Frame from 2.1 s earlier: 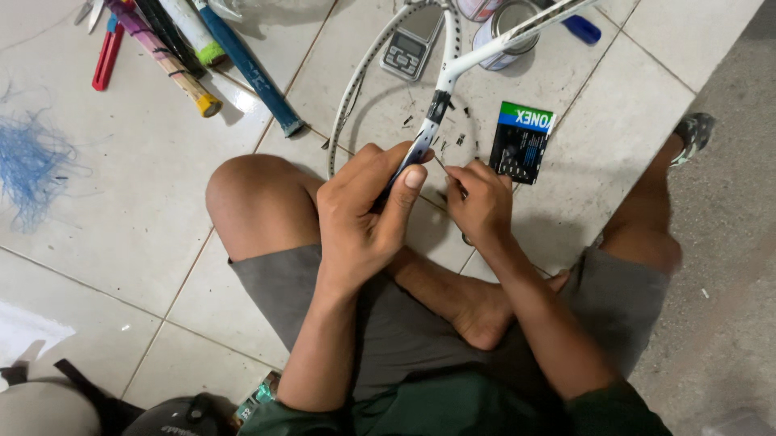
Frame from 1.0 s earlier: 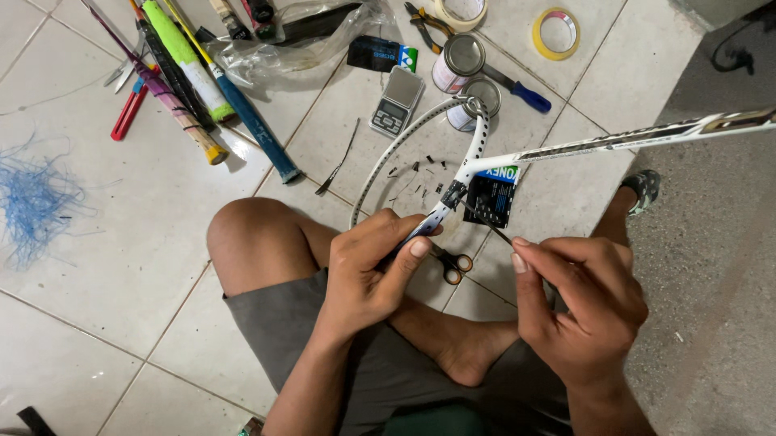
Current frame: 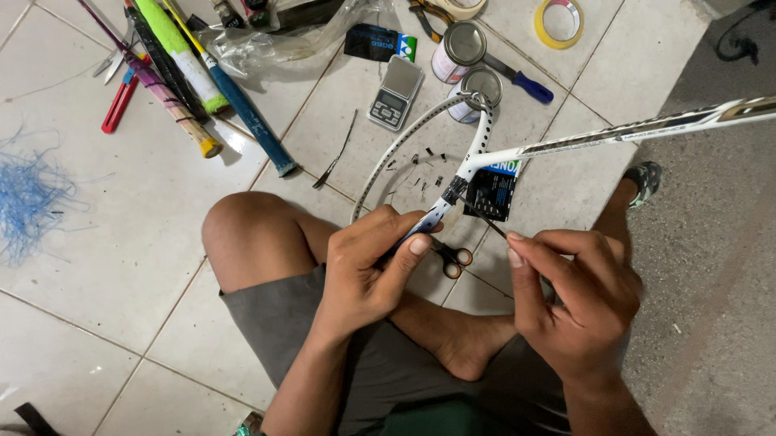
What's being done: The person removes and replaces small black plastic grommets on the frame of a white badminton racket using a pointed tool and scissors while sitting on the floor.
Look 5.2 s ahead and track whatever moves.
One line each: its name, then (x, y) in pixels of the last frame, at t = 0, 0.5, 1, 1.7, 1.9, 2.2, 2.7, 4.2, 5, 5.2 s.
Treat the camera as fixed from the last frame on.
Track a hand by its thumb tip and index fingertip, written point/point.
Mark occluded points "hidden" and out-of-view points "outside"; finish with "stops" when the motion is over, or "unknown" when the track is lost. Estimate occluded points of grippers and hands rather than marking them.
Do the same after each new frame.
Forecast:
white badminton racket: (473, 161) (472, 162) (475, 164) (459, 153) (458, 152) (457, 151) (453, 148) (488, 176) (491, 188) (488, 186)
thin pointed tool: (493, 226) (492, 229) (497, 226) (522, 212) (506, 222) (501, 222) (489, 217) (502, 243) (500, 239) (497, 236)
left hand: (423, 238)/(438, 222) (423, 240)/(438, 224) (425, 240)/(440, 225) (418, 230)/(432, 217) (420, 227)/(430, 217) (417, 227)/(426, 217) (416, 228)/(426, 217) (434, 249)/(449, 235) stops
right hand: (518, 240)/(514, 238) (517, 244)/(514, 243) (521, 241)/(519, 240) (535, 228)/(528, 218) (515, 232)/(510, 224) (512, 238)/(505, 226) (503, 235)/(496, 225) (536, 263)/(529, 258) (520, 258)/(526, 255) (517, 258)/(521, 251)

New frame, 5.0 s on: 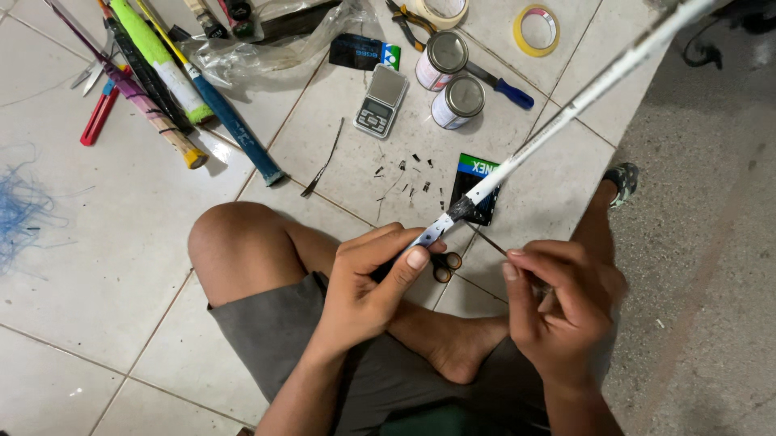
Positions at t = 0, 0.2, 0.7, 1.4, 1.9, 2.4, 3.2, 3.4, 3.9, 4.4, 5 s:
white badminton racket: (480, 191) (476, 190) (480, 192) (478, 191) (469, 182) (437, 157) stops
thin pointed tool: (490, 241) (487, 238) (493, 237) (493, 241) (521, 243) (486, 217) (474, 223) (475, 226) (471, 224) stops
black Yonex card with green and blue stripes: (477, 188) (477, 188) (477, 188) (477, 188) (477, 188) (477, 188) (470, 196) (468, 197) (467, 196) (460, 202) (460, 206)
left hand: (423, 250)/(444, 245) (418, 249)/(440, 243) (422, 252)/(445, 245) (423, 251)/(444, 247) (418, 250)/(436, 238) (405, 231)/(413, 218) stops
right hand: (510, 259)/(515, 255) (507, 259)/(510, 252) (511, 253)/(514, 250) (510, 262)/(514, 258) (537, 266)/(539, 258) (503, 236)/(494, 226) (490, 239)/(481, 228) (489, 236)/(481, 229) (487, 237)/(476, 228) (480, 235)/(470, 230) (490, 238)/(479, 231)

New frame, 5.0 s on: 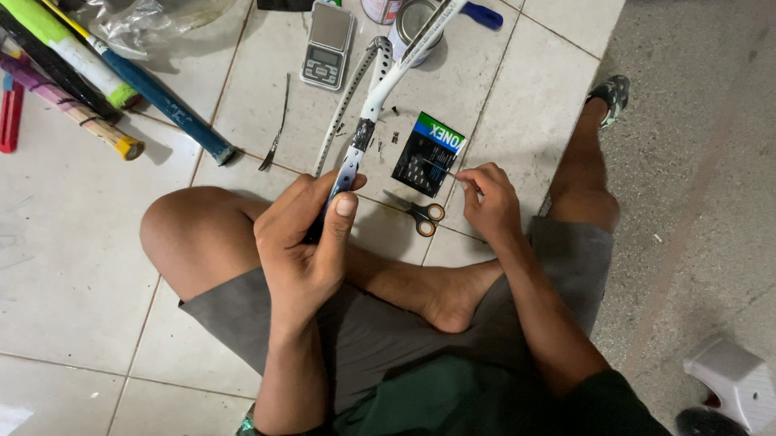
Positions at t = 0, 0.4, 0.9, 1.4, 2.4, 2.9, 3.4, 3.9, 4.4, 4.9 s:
white badminton racket: (375, 99) (375, 101) (411, 124) (422, 134) (427, 132) (433, 134) stops
thin pointed tool: (443, 170) (434, 178) (495, 194) (466, 198) (459, 196) (469, 183) stops
left hand: (349, 196)/(359, 178) (349, 197)/(360, 179) (380, 213)/(392, 192) (376, 220)/(398, 203) (385, 224)/(398, 204) (389, 228)/(398, 204) (389, 227)/(400, 203) (389, 226)/(403, 204) (388, 228)/(405, 204) (387, 223)/(411, 208)
right hand: (469, 182)/(456, 177) (462, 188)/(451, 185) (515, 210)/(511, 202) (507, 214)/(495, 208) (499, 213)/(488, 207) (504, 203)/(496, 199) (517, 203)/(503, 203) (519, 199)/(497, 206) (517, 197)/(493, 204) (489, 205)/(493, 202)

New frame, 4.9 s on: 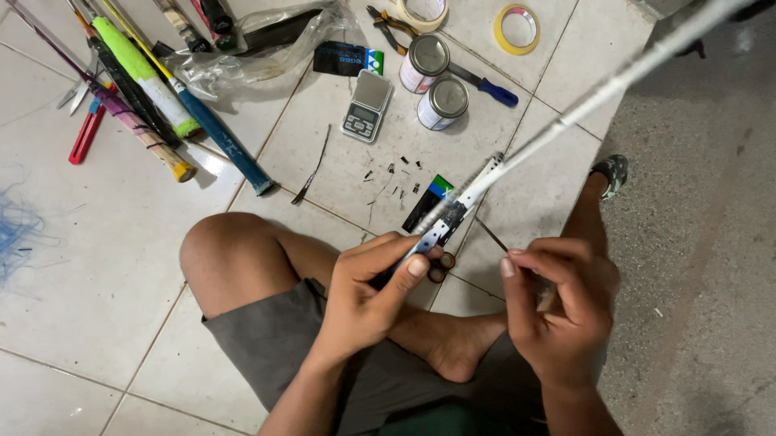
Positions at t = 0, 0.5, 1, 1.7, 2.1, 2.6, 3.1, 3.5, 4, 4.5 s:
white badminton racket: (473, 191) (470, 189) (469, 188) (465, 193) (466, 190) (391, 130) (362, 122) (360, 127) (369, 130) (408, 138)
thin pointed tool: (495, 237) (476, 241) (484, 233) (481, 240) (484, 237) (472, 166) (449, 167) (437, 159) (453, 171) (479, 191)
left hand: (424, 260)/(443, 250) (408, 252)/(434, 250) (406, 252)/(432, 251) (416, 259)/(437, 246) (422, 257)/(438, 245) (375, 205)/(377, 192) (359, 183)/(358, 177) (359, 183)/(356, 177) (363, 183)/(362, 177) (390, 197)/(390, 186)
right hand: (511, 254)/(515, 252) (497, 257)/(499, 250) (497, 251)/(501, 249) (501, 257)/(503, 253) (502, 257)/(506, 253) (500, 178)/(487, 172) (472, 172)/(461, 171) (461, 153)/(454, 156) (464, 154)/(461, 157) (495, 200)/(499, 193)

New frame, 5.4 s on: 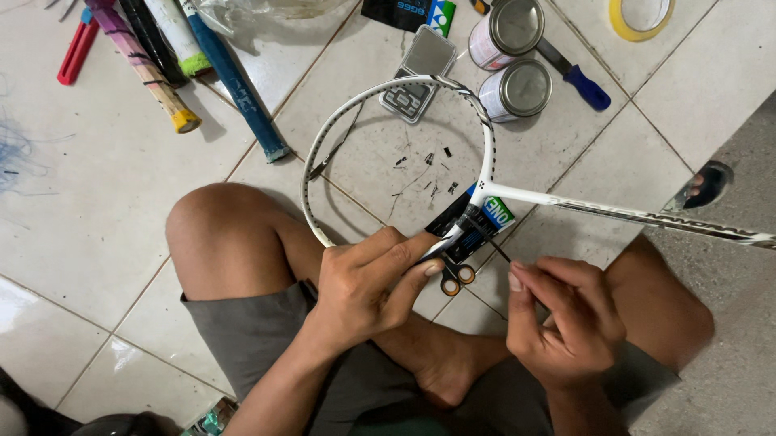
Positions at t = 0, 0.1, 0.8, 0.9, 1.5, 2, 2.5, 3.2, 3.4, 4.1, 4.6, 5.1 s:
white badminton racket: (486, 188) (486, 187) (485, 187) (485, 187) (485, 186) (485, 186) (486, 191) (470, 172) (470, 168) (465, 168) stops
thin pointed tool: (500, 251) (499, 250) (503, 246) (504, 247) (497, 248) (494, 252) (501, 248) (523, 248) (498, 244) (503, 222) (500, 227) (510, 237)
left hand: (435, 258)/(437, 240) (435, 259)/(436, 239) (435, 260)/(437, 239) (434, 259)/(435, 240) (434, 260)/(436, 240) (432, 260)/(433, 240) (434, 263)/(437, 243) (425, 246)/(425, 231) (427, 243)/(429, 230) (422, 240)/(423, 229) stops
right hand: (521, 268)/(520, 265) (521, 267)/(520, 265) (524, 263)/(522, 261) (525, 263)/(523, 261) (519, 265)/(517, 262) (516, 269)/(514, 266) (519, 263)/(519, 262) (542, 267)/(536, 261) (513, 263)/(509, 252) (514, 241)/(510, 231) (522, 258)/(508, 234) (532, 269)/(519, 243)

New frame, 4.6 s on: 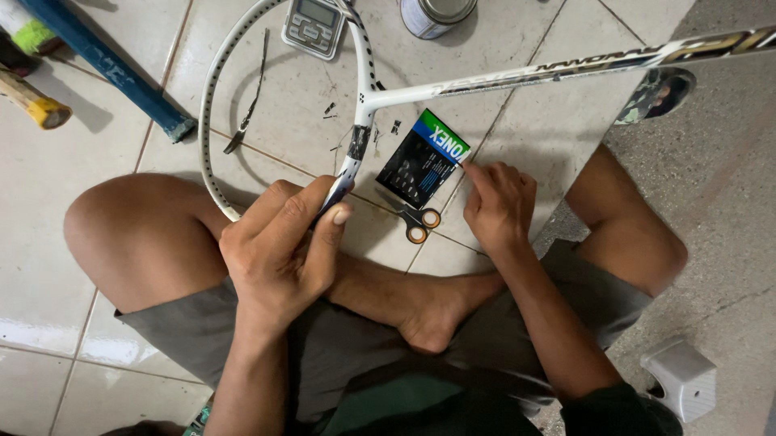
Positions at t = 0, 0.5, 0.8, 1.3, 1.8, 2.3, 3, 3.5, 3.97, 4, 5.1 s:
white badminton racket: (369, 101) (367, 102) (365, 100) (356, 86) (336, 118) (343, 75) (347, 79) (346, 80) (348, 80) (348, 80) (416, 136)
thin pointed tool: (456, 160) (468, 169) (488, 169) (449, 258) (469, 226) (495, 184) (454, 172) (439, 172) (438, 176) (439, 175) (439, 196)
black Yonex card with green and blue stripes: (423, 160) (433, 162) (442, 156) (446, 153) (446, 153) (446, 153) (440, 154) stops
left hand: (338, 200)/(338, 187) (337, 200)/(336, 187) (338, 199)/(337, 186) (335, 191)/(336, 177) (333, 183)/(324, 162) (324, 177)/(324, 163) (326, 179)/(324, 168) (326, 180)/(324, 169) (324, 182)/(323, 168) (324, 183)/(323, 169) (366, 234)/(364, 207)
right hand: (484, 189)/(465, 167) (496, 198)/(478, 173) (511, 189)/(495, 171) (489, 275)/(463, 264) (523, 314)/(498, 302) (514, 210)/(508, 195) (473, 192)/(463, 179) (456, 192)/(447, 179) (459, 190)/(450, 178) (460, 190)/(452, 180) (469, 207)/(465, 200)

